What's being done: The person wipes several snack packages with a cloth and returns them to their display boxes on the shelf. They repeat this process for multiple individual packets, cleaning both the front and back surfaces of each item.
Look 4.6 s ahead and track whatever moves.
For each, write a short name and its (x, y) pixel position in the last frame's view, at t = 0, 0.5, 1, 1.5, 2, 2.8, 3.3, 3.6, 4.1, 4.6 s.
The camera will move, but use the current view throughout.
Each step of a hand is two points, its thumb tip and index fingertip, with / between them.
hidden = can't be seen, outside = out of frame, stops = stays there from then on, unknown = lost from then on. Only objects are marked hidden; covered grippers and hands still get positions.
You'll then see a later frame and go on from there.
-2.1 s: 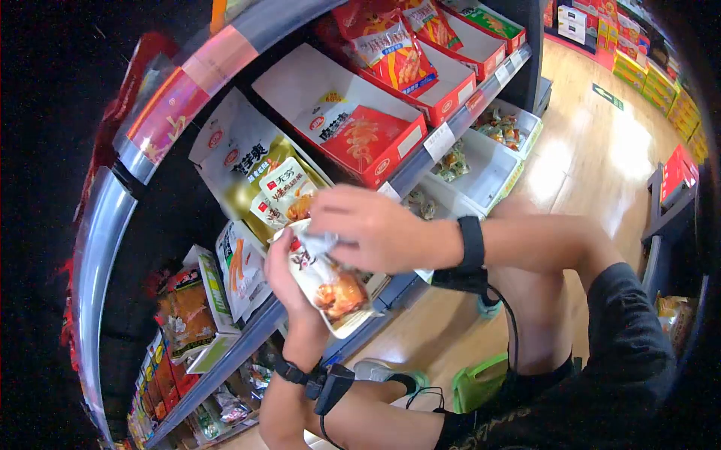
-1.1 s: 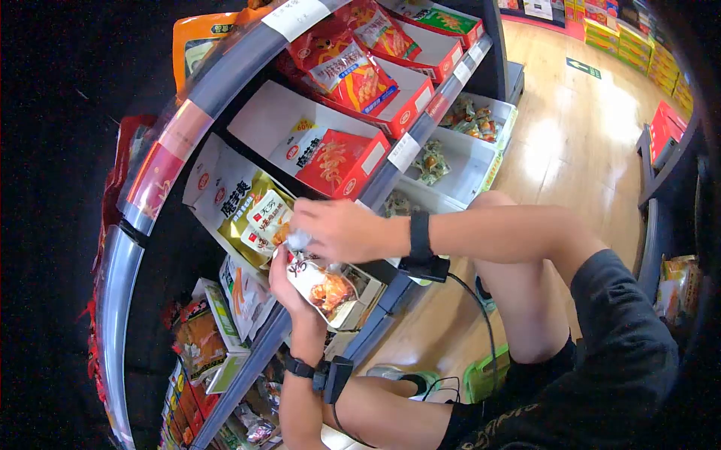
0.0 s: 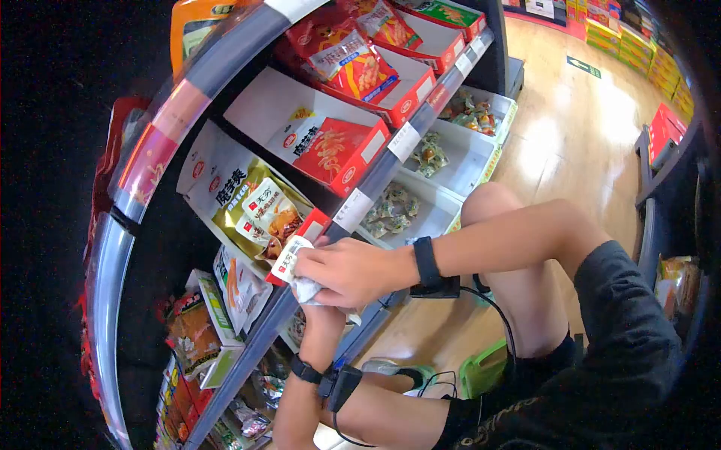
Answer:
light gray cleaning cloth: (309, 291) (306, 255) (307, 249) (309, 241) (347, 261) (408, 290) (413, 356) (387, 350) (382, 344) (378, 339)
white chicken wing snack packet: (304, 268) (343, 286) (305, 271) (297, 270) (342, 310) (336, 284) (241, 240) (247, 229) stops
left hand: (297, 259)/(313, 240) (305, 265)/(321, 248) (289, 268)/(278, 252) (276, 266)/(269, 248) (311, 296)/(300, 275) (305, 270)/(309, 261) (204, 222)/(211, 226) (222, 243)/(218, 233) (363, 287)/(368, 283) (339, 299)/(339, 298)
right hand: (316, 295)/(305, 273) (315, 261)/(308, 240) (318, 283)/(297, 261) (316, 246)/(298, 227) (329, 311)/(316, 303) (405, 297)/(388, 302) (420, 348)/(416, 342) (399, 339)/(399, 333) (418, 333)/(418, 328) (398, 329)/(392, 325)

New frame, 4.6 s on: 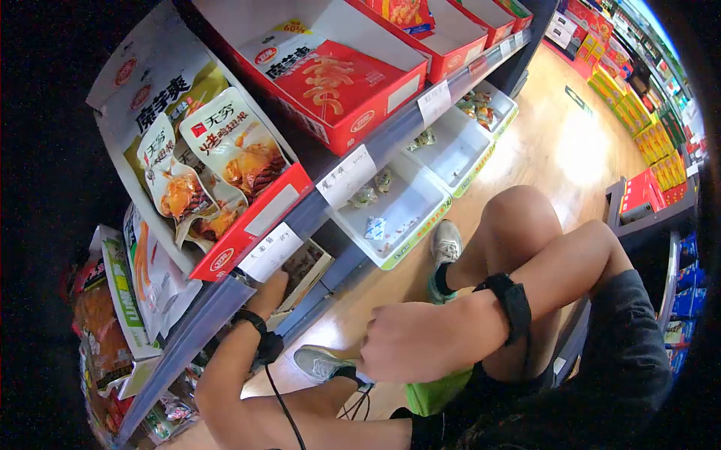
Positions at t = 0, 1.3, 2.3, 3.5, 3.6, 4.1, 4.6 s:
light gray cleaning cloth: (364, 372) (381, 385) (371, 373) (354, 338) (371, 350) (408, 282) (407, 343)
white chicken wing snack packet: hidden (324, 302) (313, 319) (334, 271) (353, 271) (375, 261) (311, 300)
left hand: (277, 278)/(277, 276) (295, 287)/(315, 289) (285, 277)/(304, 267) (314, 254)/(323, 248) (329, 255)/(333, 249) (352, 271)/(347, 255) (285, 263)/(273, 241)
right hand: (393, 361)/(385, 354) (389, 381)/(363, 377) (396, 369)/(352, 370) (383, 330)/(359, 321) (390, 351)/(379, 342) (433, 287)/(418, 281) (370, 355)/(352, 313)

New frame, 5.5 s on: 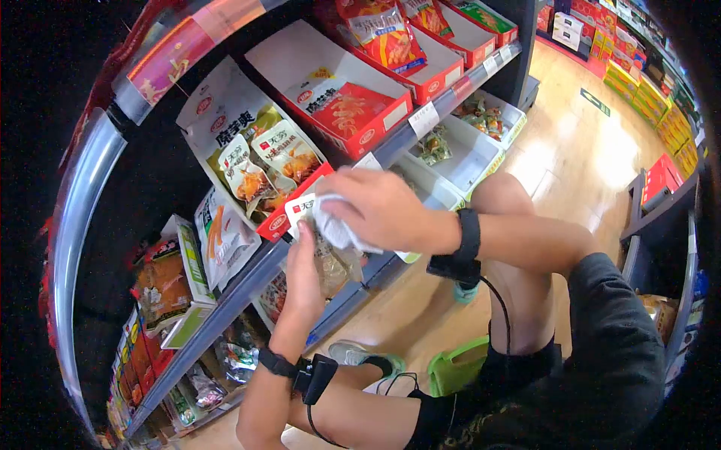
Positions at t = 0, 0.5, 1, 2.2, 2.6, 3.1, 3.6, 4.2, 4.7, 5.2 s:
light gray cleaning cloth: (341, 226) (323, 269) (325, 216) (343, 293) (340, 282) (336, 266) (337, 206) (331, 276) (364, 297) (374, 304)
white chicken wing snack packet: (323, 246) (305, 228) (336, 250) (319, 240) (333, 224) (323, 224) (368, 262) (270, 232) (280, 131) (296, 172)
left hand: (296, 219)/(332, 214) (279, 220)/(316, 204) (298, 220)/(336, 208) (289, 217)/(330, 208) (330, 230)/(344, 237) (300, 225)/(333, 213) (332, 222)/(368, 211) (254, 212)/(278, 194) (288, 159)/(258, 130) (301, 192)/(294, 167)
right hand: (332, 208)/(324, 191) (337, 281)/(326, 271) (340, 214)/(322, 197) (358, 294)/(341, 286) (355, 277)/(337, 268) (351, 267)/(332, 255) (341, 210)/(332, 194) (348, 263)/(337, 262) (357, 281)/(351, 276) (363, 287)/(362, 280)

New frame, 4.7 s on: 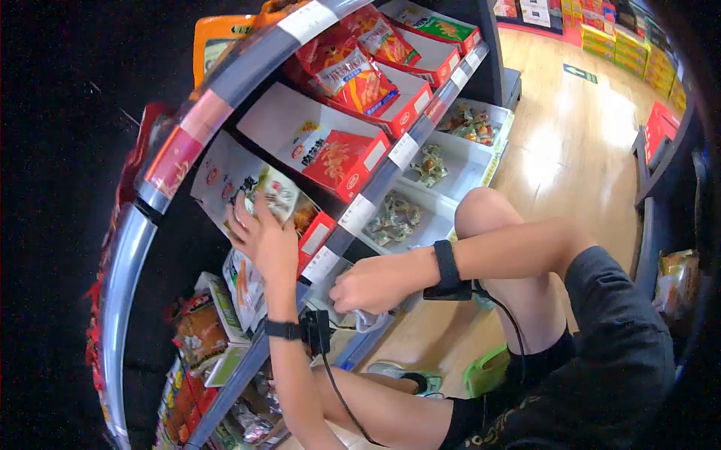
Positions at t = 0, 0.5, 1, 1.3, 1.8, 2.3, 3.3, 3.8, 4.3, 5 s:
light gray cleaning cloth: (370, 319) (378, 324) (375, 332) (381, 329) (406, 349) (403, 330) (398, 298) (374, 278) (364, 278) (305, 257)
white chicken wing snack packet: (274, 196) (295, 224) (286, 222) (277, 237) stops
white chicken wing snack packet: hidden hidden hidden hidden hidden hidden (348, 273) (351, 267) (315, 253) (299, 242)
left hand: (287, 215)/(257, 197) (304, 240)/(294, 221) (281, 239)/(283, 227) (322, 246)/(322, 236) (373, 307)/(370, 300) (353, 301)/(353, 296) (341, 272)/(333, 269) (347, 265)/(347, 273) (323, 281)/(319, 272) (340, 254)/(302, 230)
right hand: (361, 307)/(355, 303) (367, 311)/(365, 306) (367, 321)/(362, 315) (373, 317)/(370, 311) (400, 338)/(393, 332) (378, 349)/(375, 343) (383, 288)/(383, 284) (368, 268)/(367, 261) (358, 257)/(342, 257) (310, 246)/(294, 243)

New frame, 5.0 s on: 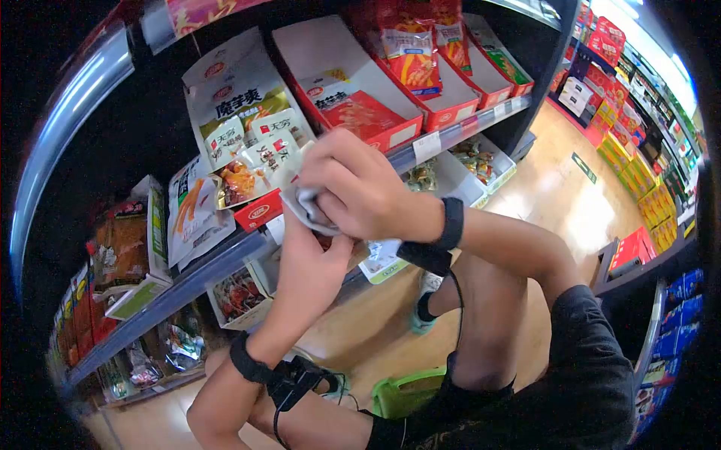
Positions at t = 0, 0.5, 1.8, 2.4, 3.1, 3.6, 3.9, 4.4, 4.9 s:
light gray cleaning cloth: (311, 208) (316, 220) (334, 220) (312, 247) (325, 203) (317, 250) (318, 239) (332, 161) (300, 212)
white chicken wing snack packet: (302, 186) (308, 192) (313, 190) (296, 215) (308, 215) (296, 219) (296, 209) (311, 206) (274, 212)
left hand: (348, 223)/(313, 173) (345, 242)/(305, 181) (334, 237)/(304, 178) (321, 253)/(296, 210) (346, 237)/(310, 190) (326, 257)/(302, 211) (324, 245)/(301, 199) (336, 229)/(313, 186) (281, 224)/(275, 194)
right hand: (320, 197)/(309, 183) (321, 225)/(315, 198) (323, 200)/(322, 188) (308, 247)/(300, 228) (323, 197)/(319, 180) (320, 249)/(306, 236) (325, 240)/(308, 229) (342, 158)/(336, 135) (312, 228)/(301, 200)

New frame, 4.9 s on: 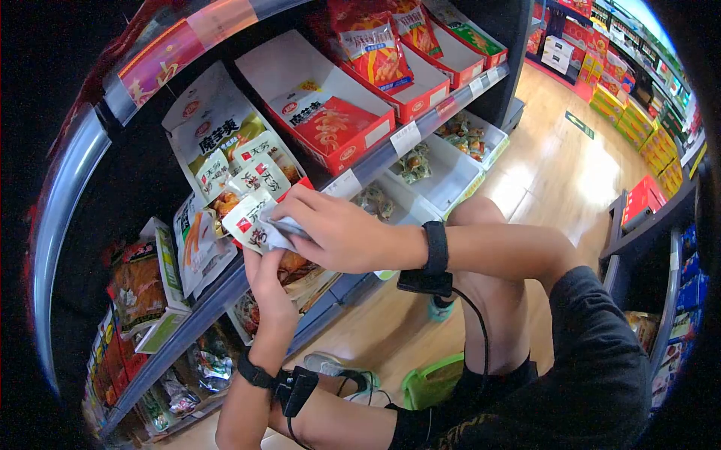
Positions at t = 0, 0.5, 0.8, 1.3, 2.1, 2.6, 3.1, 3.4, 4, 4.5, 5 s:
light gray cleaning cloth: (283, 229) (289, 273) (281, 260) (283, 250) (286, 244) (292, 238) (315, 239) hidden hidden hidden (280, 252)
white chicken wing snack packet: (264, 233) (254, 239) (250, 232) (251, 248) (223, 239) (243, 259) (294, 268) (304, 256) (288, 223) (289, 240) (299, 270)
left hand: (270, 243)/(262, 215) (239, 230)/(263, 215) (242, 229)/(259, 212) (252, 241)/(266, 227) (202, 237)/(224, 201) (232, 271)/(228, 228) (318, 296)/(299, 237) (331, 302)/(300, 229) (319, 287)/(264, 207) (303, 255)/(280, 223) (308, 257)/(289, 230)
right hand: (297, 241)/(280, 219) (304, 292)/(280, 259) (293, 275)/(274, 240) (285, 265)/(267, 233) (305, 249)/(291, 227) (308, 249)/(297, 233) (316, 236)/(316, 223) (325, 222)/(322, 212) (315, 191)/(322, 185) (312, 202)/(304, 195) (300, 246)/(282, 232)

